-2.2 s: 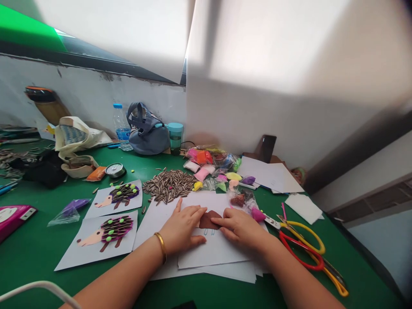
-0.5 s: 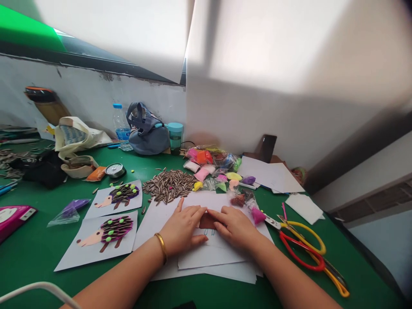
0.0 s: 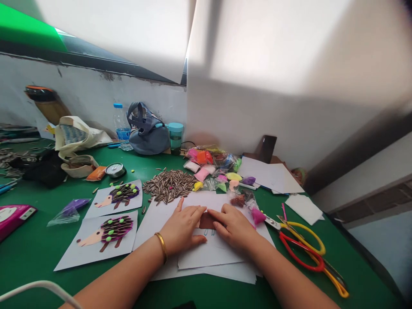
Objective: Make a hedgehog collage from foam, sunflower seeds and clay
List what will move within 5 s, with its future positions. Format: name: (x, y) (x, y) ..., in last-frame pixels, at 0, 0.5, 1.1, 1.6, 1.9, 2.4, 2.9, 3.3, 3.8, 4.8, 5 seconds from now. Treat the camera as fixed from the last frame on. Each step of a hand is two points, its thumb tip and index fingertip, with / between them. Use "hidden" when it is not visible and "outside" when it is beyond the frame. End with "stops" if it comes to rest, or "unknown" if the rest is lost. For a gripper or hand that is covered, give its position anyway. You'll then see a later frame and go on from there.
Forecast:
white card with brown clay hedgehog: (207, 222) (206, 223) (206, 222) (205, 223) (205, 223) (204, 223) (206, 222) (208, 221) (207, 221) (203, 205) (205, 208)
left hand: (206, 239)/(209, 211) (206, 239)/(209, 210) (206, 239)/(210, 209) (206, 239)/(208, 208) (206, 239)/(208, 204) (206, 239)/(208, 203) (205, 239)/(208, 204) (202, 238)/(209, 212) (201, 234)/(201, 204) (202, 209)/(205, 205) (204, 211)/(206, 211)
right hand: (215, 224)/(207, 211) (216, 222)/(209, 212) (216, 222)/(209, 214) (214, 222)/(206, 210) (211, 224)/(204, 212) (209, 225)/(202, 212) (215, 218)/(207, 208) (226, 228)/(216, 214) (227, 213)/(219, 202) (221, 206)/(219, 207) (215, 220)/(211, 212)

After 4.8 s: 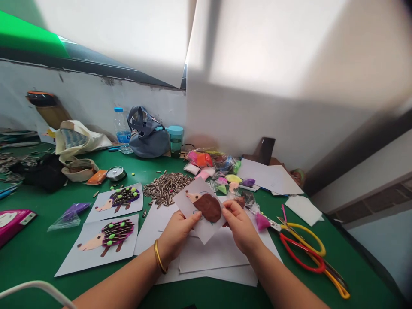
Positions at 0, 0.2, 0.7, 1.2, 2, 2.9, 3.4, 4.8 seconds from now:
white card with brown clay hedgehog: (204, 208) (206, 211) (208, 210) (210, 211) stops
left hand: (204, 212)/(206, 207) (205, 214)/(207, 213) (209, 222)/(211, 216) (214, 228)/(216, 230) (213, 229)/(216, 224) (211, 230)/(215, 227) (213, 225)/(214, 218) (213, 224)/(214, 219)
right hand: (222, 208)/(220, 210) (216, 223)/(212, 214) (213, 227)/(207, 218) (211, 230)/(206, 213) (214, 227)/(209, 214) (219, 223)/(215, 218) (214, 226)/(209, 220) (214, 231)/(211, 227)

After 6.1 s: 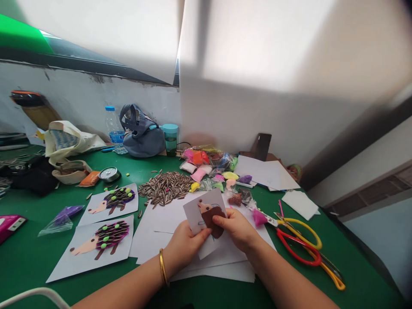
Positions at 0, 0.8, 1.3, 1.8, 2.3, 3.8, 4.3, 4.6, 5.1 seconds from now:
white card with brown clay hedgehog: (208, 218) (207, 216) (209, 219) (208, 220) (208, 218) (211, 221) (210, 220) (210, 220) (213, 226)
right hand: (213, 218)/(213, 228) (214, 227)/(211, 225) (213, 223)/(212, 224) (216, 218)/(213, 226) (217, 213)/(213, 219) (217, 209)/(212, 215) (217, 212)/(214, 211) (219, 211)/(215, 213) (219, 209)/(214, 213)

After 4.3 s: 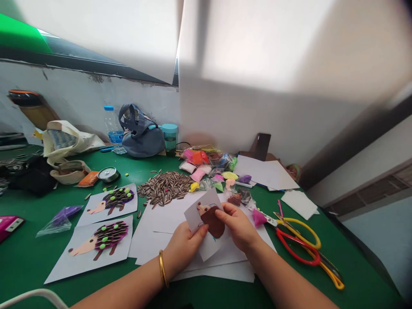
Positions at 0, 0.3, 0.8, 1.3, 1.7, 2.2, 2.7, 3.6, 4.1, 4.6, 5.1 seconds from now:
white card with brown clay hedgehog: (209, 220) (209, 220) (212, 226) (213, 227) (213, 226) (205, 212) (202, 210) (204, 235) stops
small plastic bag of brown clay: (234, 199) (234, 199) (234, 199) (234, 199) (234, 199) (234, 199) (234, 199) (234, 199) (224, 202) (210, 220) (209, 227)
left hand: (208, 225)/(211, 226) (209, 226)/(212, 226) (211, 230)/(214, 233) (212, 232)/(213, 237) (211, 231)/(213, 234) (209, 224)/(210, 224) (207, 222)/(209, 216) (183, 204)/(179, 196) (192, 211)/(195, 208) (204, 222)/(208, 218) (207, 225)/(209, 226)
right hand: (217, 212)/(213, 211) (218, 211)/(214, 213) (218, 209)/(213, 213) (218, 212)/(211, 213) (218, 211)/(212, 213) (212, 224)/(210, 224) (210, 228)/(204, 219) (222, 213)/(222, 207) (227, 207)/(221, 200) (216, 220)/(208, 216) (211, 222)/(207, 227)

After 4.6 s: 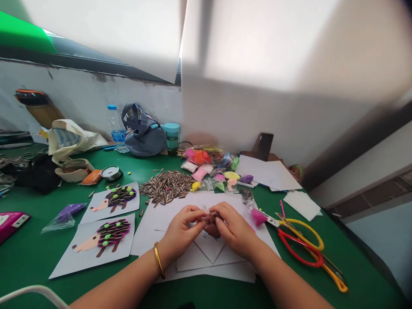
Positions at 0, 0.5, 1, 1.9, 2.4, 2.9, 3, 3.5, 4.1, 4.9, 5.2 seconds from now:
small plastic bag of brown clay: (212, 220) (210, 226) (210, 225) (211, 225) (211, 224) (211, 224) (211, 224) (214, 224) (213, 224) (236, 204) (239, 202)
left hand: (206, 221)/(210, 218) (208, 224)/(211, 225) (204, 220)/(208, 218) (202, 217)/(202, 222) (199, 214)/(204, 214) (201, 217)/(201, 217) (202, 217)/(202, 218) (205, 226)/(211, 224) (206, 226)/(212, 226) (200, 213)/(200, 222) (208, 223)/(207, 231)
right hand: (218, 219)/(209, 215) (212, 222)/(208, 227) (214, 219)/(213, 231) (215, 218)/(209, 225) (216, 217)/(210, 222) (215, 218)/(210, 223) (215, 218)/(209, 222) (207, 232)/(206, 221) (207, 225)/(205, 226) (228, 205)/(225, 194) (204, 230)/(200, 225)

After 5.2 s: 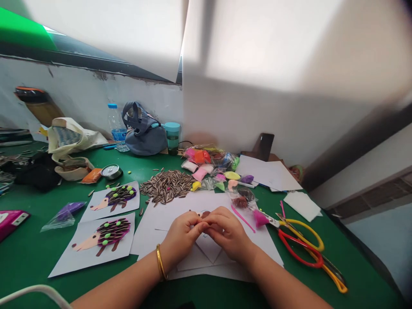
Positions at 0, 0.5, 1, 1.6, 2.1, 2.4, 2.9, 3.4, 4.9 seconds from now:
white card with brown clay hedgehog: (206, 238) (207, 225) (215, 228) (211, 230) (212, 228) (211, 229) (211, 228) (211, 228) (207, 239)
left hand: (208, 223)/(207, 231) (185, 210)/(191, 203) (197, 235)/(201, 216) (201, 243)/(204, 220) (205, 243)/(206, 221) (205, 243)/(205, 218) (204, 243)/(206, 217) (205, 243)/(206, 217) (208, 224)/(205, 232)
right hand: (204, 229)/(200, 225) (222, 209)/(219, 210) (221, 211)/(219, 211) (210, 219)/(206, 219) (224, 220)/(210, 219) (212, 220)/(207, 218) (215, 213)/(209, 211) (212, 214)/(209, 216) (207, 228)/(203, 225)

